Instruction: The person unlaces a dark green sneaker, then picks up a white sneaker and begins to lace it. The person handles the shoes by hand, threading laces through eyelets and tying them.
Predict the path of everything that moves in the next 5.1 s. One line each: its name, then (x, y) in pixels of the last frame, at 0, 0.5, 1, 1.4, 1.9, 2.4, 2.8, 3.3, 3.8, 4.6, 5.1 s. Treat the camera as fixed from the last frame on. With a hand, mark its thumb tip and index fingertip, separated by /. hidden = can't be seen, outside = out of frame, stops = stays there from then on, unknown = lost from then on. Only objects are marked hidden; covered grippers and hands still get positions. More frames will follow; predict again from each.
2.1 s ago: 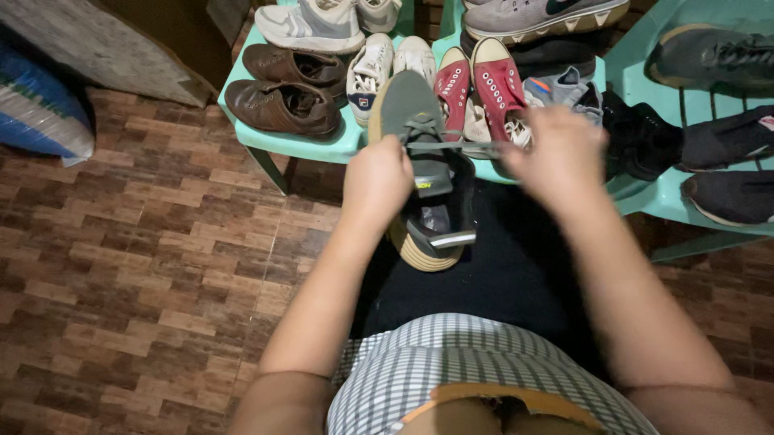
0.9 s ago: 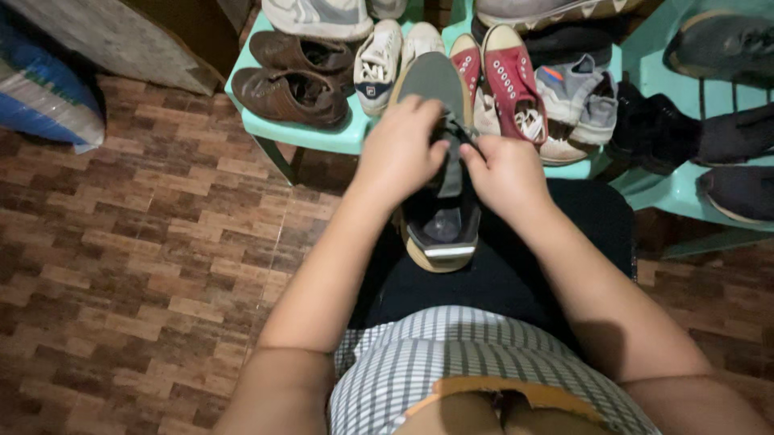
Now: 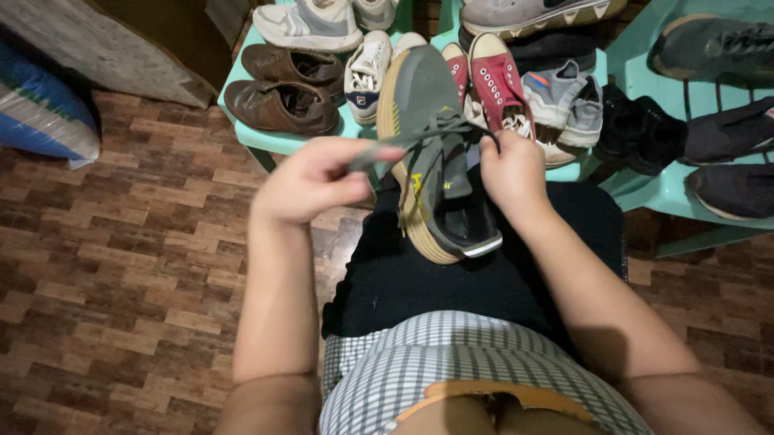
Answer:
gray-green shoelace: (405, 140) (274, 171) (435, 121) (429, 127) (449, 122) (497, 109) (464, 119) (444, 120) (453, 123) (403, 148) (457, 214)
left hand: (360, 190)/(383, 163) (163, 163)/(193, 136) (438, 152)/(408, 150) (423, 142)/(412, 151) (421, 145)/(412, 154) (412, 146)/(401, 156) (427, 148)/(418, 155) (423, 147)/(414, 154) (437, 133)/(436, 126) (445, 218)/(437, 216) (449, 141)/(434, 134)
right hand: (484, 139)/(495, 147) (492, 142)/(502, 147) (467, 148)/(475, 148) (432, 142)/(437, 124) (463, 135)/(475, 105) (578, 92)/(602, 67) (521, 114)/(523, 105) (456, 164)/(480, 151) (458, 148)/(474, 157) (473, 139)/(483, 150) (462, 144)/(471, 150)

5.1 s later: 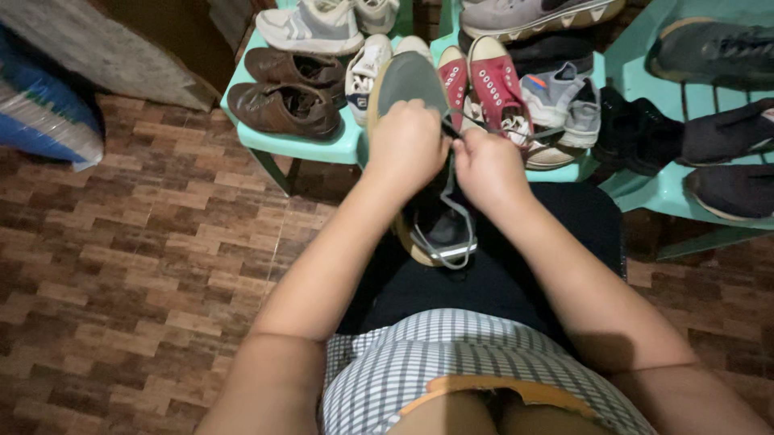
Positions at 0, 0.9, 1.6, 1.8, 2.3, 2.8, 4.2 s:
gray-green shoelace: (452, 211) (451, 220) (406, 145) (440, 218) (439, 221) (437, 209) (441, 222)
left hand: (444, 139)/(428, 133) (440, 186)/(439, 185) (434, 226)/(433, 222) (431, 154)/(410, 133) (413, 155)/(407, 159) (405, 151)/(400, 158) (413, 151)/(408, 158)
right hand: (457, 142)/(466, 147) (462, 138)/(472, 149) (467, 136)/(478, 146) (459, 140)/(472, 148) (431, 142)/(438, 136) (450, 169)/(460, 157) (447, 220)/(451, 196)

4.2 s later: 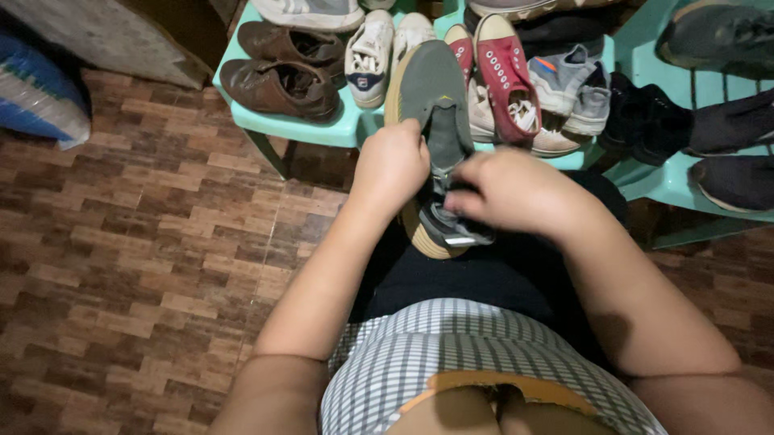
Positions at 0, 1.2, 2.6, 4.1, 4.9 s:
dark green sneaker with tan sole: (438, 147) (440, 162) (443, 164) (589, 125) (727, 203)
gray-green shoelace: (445, 211) (449, 195) (448, 159) outside outside
left hand: (418, 135)/(412, 143) (421, 141)/(412, 147) (422, 148)/(417, 148) outside/(756, 95) outside
right hand: (452, 209)/(456, 184) (471, 251)/(466, 220) (467, 115)/(473, 107) (768, 157)/outside outside

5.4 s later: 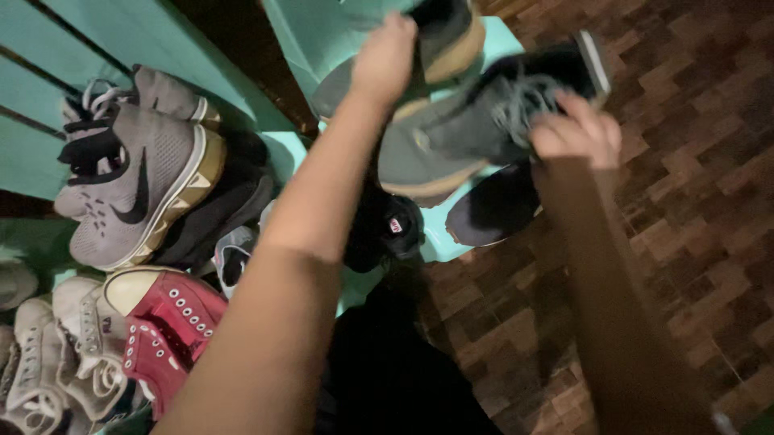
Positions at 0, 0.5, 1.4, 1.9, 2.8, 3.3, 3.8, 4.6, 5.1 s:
dark green sneaker with tan sole: (490, 121) (401, 88) (440, 60) stops
dark green sneaker with tan sole: (405, 58) (326, 10) (299, 207) outside outside outside outside outside outside
gray-green shoelace: (397, 61) (397, 61) (397, 61) (397, 61) (397, 61) outside outside outside outside
left hand: (403, 39)/(402, 34) outside (266, 300)/(277, 276) outside outside outside outside outside outside
right hand: (536, 138)/(533, 131) (435, 80)/(433, 80) (378, 237)/(401, 181) outside outside outside outside outside outside

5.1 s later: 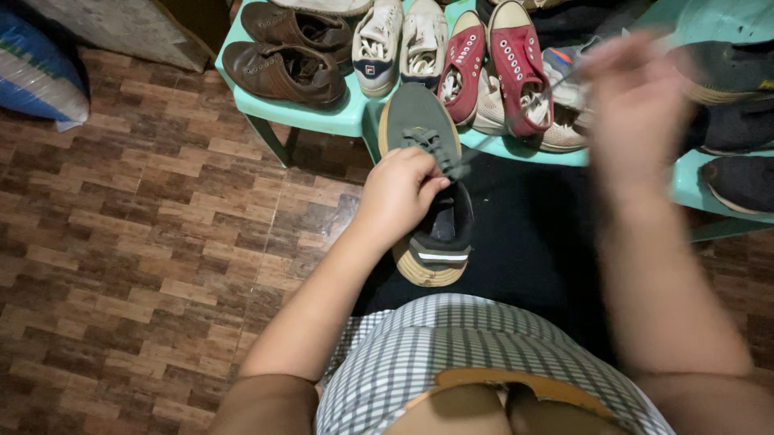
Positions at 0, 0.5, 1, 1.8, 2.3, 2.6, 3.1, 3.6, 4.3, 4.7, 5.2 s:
dark green sneaker with tan sole: (429, 185) (433, 183) (431, 184) (425, 168) (424, 166) (422, 167) (426, 173) (431, 175) (432, 171) stops
gray-green shoelace: (478, 147) (425, 150) (457, 167) (425, 138) (419, 129) (425, 132) (426, 136) (467, 144) (429, 135) (412, 138) (424, 134)
left hand: (446, 183)/(433, 181) (366, 116)/(369, 118) (440, 180)/(441, 165) (376, 135)/(383, 132) (395, 150)/(364, 117) (412, 158)/(396, 143) (421, 166)/(409, 138) (413, 162)/(406, 137) (430, 152)/(415, 148) (378, 148)/(382, 150) (390, 147)/(381, 131)
right hand: (578, 57)/(581, 70) (456, 185)/(461, 171) (470, 188)/(493, 168) (467, 172)/(472, 139) (449, 170)/(445, 141) (453, 144)/(460, 137) (437, 171)/(443, 163) (605, 126)/(607, 130) (462, 157)/(485, 168) (469, 155)/(489, 166) (461, 158)/(479, 164)

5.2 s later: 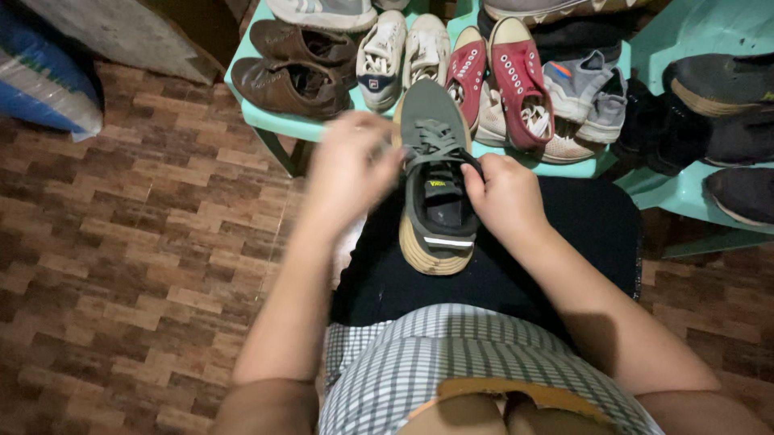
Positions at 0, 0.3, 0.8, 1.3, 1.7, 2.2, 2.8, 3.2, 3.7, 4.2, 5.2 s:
dark green sneaker with tan sole: (437, 176) (431, 176) (440, 176) (446, 177) (442, 179) (435, 178) (440, 175) (434, 168) (452, 168) (440, 165) (446, 169)
gray-green shoelace: (429, 145) (428, 133) (442, 140) (455, 139) (439, 142) (436, 141) (428, 137) (422, 134) (436, 136) (452, 141) (439, 128)
left hand: (397, 157)/(388, 142) (446, 168)/(442, 164) (432, 167)/(411, 166) (419, 174)/(408, 177) (424, 175)/(411, 181) (410, 174)/(397, 179) (451, 150)/(448, 146) (416, 149)/(401, 140) (386, 131)/(389, 128) (458, 154)/(448, 146) (434, 154)/(423, 159)
right hand: (466, 168)/(483, 174) (467, 171)/(480, 175) (465, 176)/(481, 176) (506, 130)/(517, 134) (445, 164)/(450, 163) (495, 150)/(530, 134) (467, 158)/(485, 171) (470, 155)/(488, 167) (484, 155)/(501, 169) (468, 162)/(485, 174) (443, 158)/(449, 153)

